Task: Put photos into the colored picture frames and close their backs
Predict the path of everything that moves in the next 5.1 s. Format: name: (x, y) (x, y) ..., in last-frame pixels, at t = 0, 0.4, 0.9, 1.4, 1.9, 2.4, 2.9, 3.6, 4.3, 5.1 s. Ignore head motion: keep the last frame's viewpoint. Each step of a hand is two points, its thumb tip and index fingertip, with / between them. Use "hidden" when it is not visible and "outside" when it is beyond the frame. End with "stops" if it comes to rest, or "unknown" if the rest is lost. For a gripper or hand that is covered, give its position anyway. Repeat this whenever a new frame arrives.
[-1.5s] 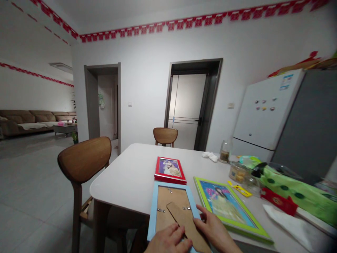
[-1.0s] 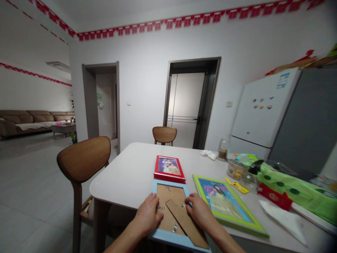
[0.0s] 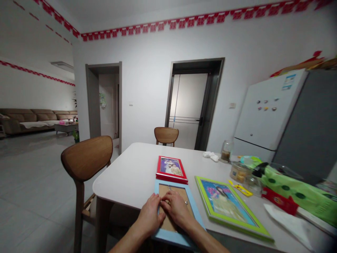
light blue picture frame: (176, 211) (175, 210) (175, 210) (175, 209) (177, 220) (176, 210) (176, 210) (183, 204) (181, 208) (181, 207)
brown backing board with stand: (175, 209) (172, 210) (172, 208) (174, 207) (165, 196) (132, 195) stops
pink couple photo: hidden hidden hidden hidden hidden (175, 208) (175, 208) (166, 184) (153, 198) (156, 198)
left hand: (163, 214)/(161, 197) (163, 216)/(161, 198) (163, 215)/(162, 197) (163, 215)/(162, 197) (155, 191)/(153, 184) (125, 190)/(124, 184) (167, 224)/(166, 205) (164, 196)/(164, 179) (140, 208)/(138, 195) (153, 216)/(161, 203)
right hand: (164, 199)/(163, 199) (171, 190)/(170, 189) (181, 224)/(172, 214) (181, 219)/(174, 203) (171, 199)/(168, 188) (188, 216)/(187, 219) (197, 216)/(195, 200) (196, 198)/(198, 184) (200, 210)/(199, 202) (199, 211)/(198, 204)

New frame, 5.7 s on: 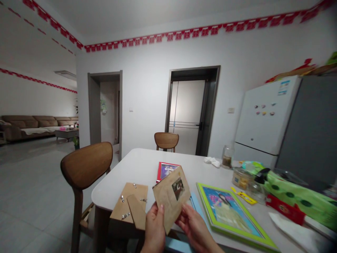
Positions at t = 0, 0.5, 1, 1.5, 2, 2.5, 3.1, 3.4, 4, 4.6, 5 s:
light blue picture frame: (185, 226) (182, 219) (182, 218) (181, 218) (180, 218) stops
brown backing board with stand: (131, 204) (131, 204) (131, 204) (131, 204) (131, 204) (131, 202) (154, 200) (178, 217) (179, 216) (177, 214) (179, 216)
pink couple photo: (172, 197) (188, 216) (182, 214) (181, 214) (180, 216) (177, 216) (178, 208) hidden hidden hidden hidden
left hand: (164, 202)/(168, 197) (170, 241)/(168, 216) outside/(180, 230) outside/(178, 226) outside/(179, 232) (137, 234)/(144, 206) (146, 212)/(153, 198) (178, 232)/(181, 218) outside/(178, 229) (172, 251)/(172, 233) outside/(173, 236)
right hand: (181, 202)/(176, 199) (198, 208)/(189, 203) (192, 206)/(189, 202) (192, 205)/(190, 200) (189, 209)/(190, 208) (185, 212)/(183, 207) (165, 219)/(165, 201) (198, 232)/(190, 215) (190, 232)/(184, 225) outside/(175, 240) (192, 220)/(189, 215)

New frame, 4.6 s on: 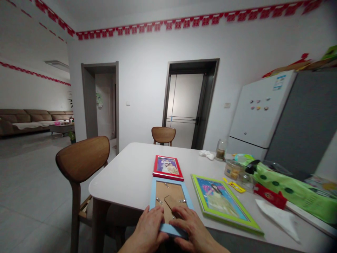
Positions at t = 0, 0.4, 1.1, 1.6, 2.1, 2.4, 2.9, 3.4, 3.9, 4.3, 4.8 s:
light blue picture frame: (171, 204) (172, 205) (172, 204) (170, 206) (169, 208) (169, 210) (169, 210) (179, 188) (218, 187) (221, 192) (223, 198)
brown backing board with stand: (171, 202) (172, 204) (171, 204) (170, 202) (168, 206) (168, 211) (167, 210) (171, 178) hidden hidden hidden
pink couple photo: hidden hidden hidden hidden hidden hidden hidden hidden (217, 186) (221, 191) (222, 197)
left hand: (166, 235)/(167, 220) (166, 238)/(167, 223) (166, 236)/(166, 216) (165, 241)/(164, 226) (164, 247)/(163, 228) outside/(164, 233) (165, 235)/(168, 226) (182, 207)/(178, 201) (205, 198)/(200, 185) (206, 201)/(205, 195) (199, 210)/(196, 196)
right hand: (176, 242)/(169, 225) (185, 207)/(182, 203) (187, 203)/(182, 207) (162, 205)/(156, 205) (162, 197)/(159, 196) (165, 187)/(166, 190) (165, 183)/(166, 187) (180, 200)/(171, 199) (234, 191)/(234, 188) (237, 195)/(237, 193) (232, 194)/(231, 188)

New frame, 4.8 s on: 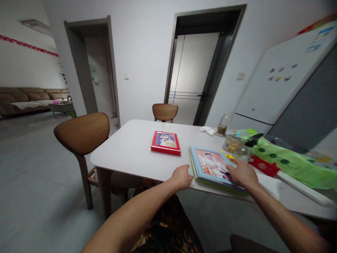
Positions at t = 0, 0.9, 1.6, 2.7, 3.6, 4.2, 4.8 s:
red picture frame: (166, 141) (166, 148) (168, 163) (164, 174) (164, 174) (164, 174) (166, 176)
brown backing board with stand: hidden (151, 154) (166, 162) (163, 173) (162, 171) (163, 173) (165, 175)
left hand: (191, 176)/(189, 165) (151, 155)/(154, 158) (173, 181)/(179, 172) (157, 193)/(154, 175) (158, 205)/(153, 187) (160, 203)/(157, 181) (157, 205)/(153, 186)
right hand: (225, 163)/(225, 158) (160, 158)/(161, 155) (184, 159)/(176, 157) (178, 193)/(171, 173) (159, 187)/(156, 187) (153, 167)/(152, 169) (178, 170)/(174, 170)

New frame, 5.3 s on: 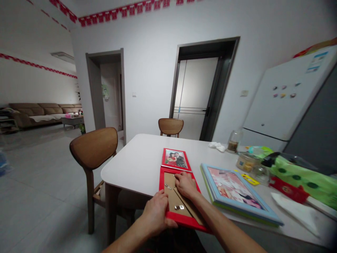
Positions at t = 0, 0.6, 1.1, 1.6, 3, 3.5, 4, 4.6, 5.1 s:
red picture frame: (182, 196) (183, 193) (187, 201) (182, 193) (183, 184) (184, 183) (184, 192) (184, 193) (185, 197)
brown backing board with stand: (180, 195) (182, 192) (180, 182) (143, 176) (137, 179) stops
purple couple photo: hidden hidden hidden (182, 192) (182, 175) (174, 168) (157, 184) (156, 182) hidden
left hand: (178, 232)/(172, 207) (177, 223)/(172, 206) (172, 187)/(167, 173) (136, 178)/(134, 171) (192, 183)/(180, 162) (174, 180)/(176, 161) (143, 189)/(142, 180) (160, 193)/(167, 186) unknown
right hand: (177, 178)/(175, 177) (187, 204)/(185, 191) (183, 184)/(181, 174) (207, 205)/(209, 198) (198, 185)/(195, 186) (197, 186)/(196, 186) (203, 204)/(204, 202) (205, 205)/(204, 201) (186, 184)/(183, 182)

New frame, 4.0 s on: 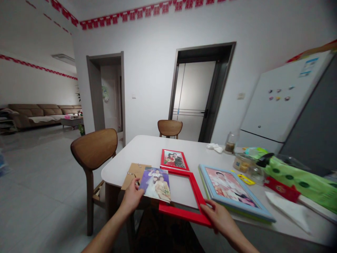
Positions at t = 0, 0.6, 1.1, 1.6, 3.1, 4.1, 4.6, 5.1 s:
brown backing board with stand: (135, 176) (135, 176) (135, 176) (135, 176) (135, 176) (176, 188) stops
purple couple photo: (156, 184) (156, 182) hidden hidden (178, 190) hidden hidden hidden
left hand: (142, 189)/(141, 180) (158, 192)/(165, 186) unknown
right hand: (200, 203)/(201, 201) (202, 203)/(201, 200) (183, 184)/(181, 182) unknown

